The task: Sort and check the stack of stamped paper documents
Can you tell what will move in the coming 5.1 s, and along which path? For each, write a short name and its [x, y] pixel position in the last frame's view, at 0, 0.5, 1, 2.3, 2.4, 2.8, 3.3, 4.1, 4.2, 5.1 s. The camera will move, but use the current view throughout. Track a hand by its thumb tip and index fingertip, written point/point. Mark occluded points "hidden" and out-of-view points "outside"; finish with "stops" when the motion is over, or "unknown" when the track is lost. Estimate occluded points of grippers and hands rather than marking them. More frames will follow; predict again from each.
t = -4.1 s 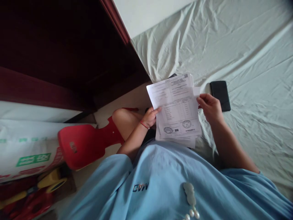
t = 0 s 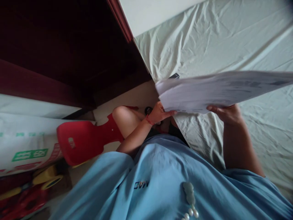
stack of stamped paper documents: [206, 93] [199, 128] [188, 115] [183, 117] [183, 116] [184, 114] [185, 115] [187, 115] stops
black stapler: [174, 76] [174, 76] [174, 76] [174, 76] [174, 76] [174, 76] [172, 81] [172, 81] [171, 85] [170, 88]
right hand: [205, 107]/[206, 100] [202, 108]/[198, 105] [201, 102]/[199, 103] [194, 106]/[194, 110] unknown

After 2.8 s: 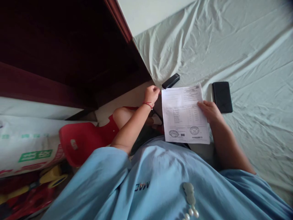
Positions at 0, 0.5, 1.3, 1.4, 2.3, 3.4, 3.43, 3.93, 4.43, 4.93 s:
black stapler: [171, 81] [172, 81] [172, 82] [170, 86] [170, 88] [175, 86] [176, 86] [180, 76] stops
left hand: [161, 88]/[159, 91] [170, 82]/[166, 83] [172, 71]/[171, 73] [178, 69]/[178, 68] [177, 73]/[180, 74] [177, 65]/[177, 67] [177, 65]/[178, 67] [172, 73]/[169, 74] [161, 100]/[162, 99] [165, 115]/[171, 115]
right hand: [194, 103]/[196, 107] [195, 103]/[196, 108] [199, 104]/[199, 108] [199, 104]/[200, 108] [199, 105]/[201, 108] [196, 106]/[196, 109] [197, 106]/[196, 109] [203, 107]/[201, 110] [201, 103]/[200, 106] [198, 102]/[193, 104]

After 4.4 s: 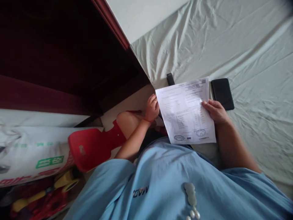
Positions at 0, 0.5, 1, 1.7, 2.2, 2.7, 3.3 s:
stack of stamped paper documents: [186, 112] [182, 111] [179, 108] [179, 108] [180, 108] [182, 108] [190, 101]
left hand: [160, 102]/[161, 101] [165, 117]/[171, 116] [168, 119]/[169, 117] [164, 115]/[165, 116] [165, 115]/[165, 114] [166, 116]/[167, 115] [160, 113]/[162, 112]
right hand: [199, 102]/[200, 106] [196, 101]/[192, 103] [193, 104]/[195, 104] [193, 104]/[192, 104] [193, 105]/[192, 103] [195, 102]/[197, 103] [204, 99]/[208, 104]

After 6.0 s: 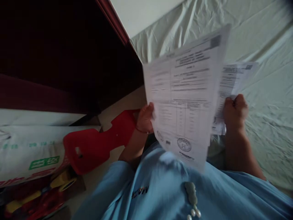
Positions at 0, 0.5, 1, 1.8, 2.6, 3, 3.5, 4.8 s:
stack of stamped paper documents: [233, 89] [229, 91] [225, 92] [191, 108] [187, 112] [187, 111] [193, 115] [193, 116]

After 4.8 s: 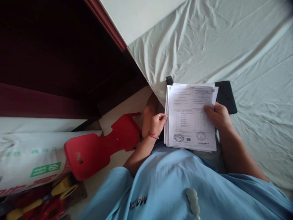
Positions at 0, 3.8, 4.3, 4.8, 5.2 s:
stack of stamped paper documents: [191, 117] [199, 116] [195, 118] [190, 115] [195, 115]
left hand: [168, 115]/[165, 118] [171, 111]/[172, 114] [176, 115]/[173, 115] [171, 117]/[164, 116] [173, 118]/[169, 118]

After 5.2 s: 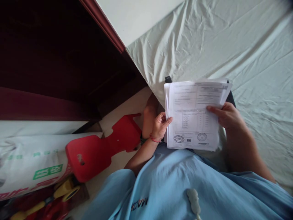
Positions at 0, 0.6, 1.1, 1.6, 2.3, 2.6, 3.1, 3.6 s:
stack of stamped paper documents: [195, 114] [197, 117] [196, 117] [194, 117] [188, 117] stops
left hand: [173, 117]/[169, 118] [169, 117]/[168, 110] [170, 111]/[169, 111] [164, 116]/[160, 114] [164, 110]/[163, 115] [165, 110]/[164, 115] [164, 110]/[164, 115] [163, 111]/[164, 112]

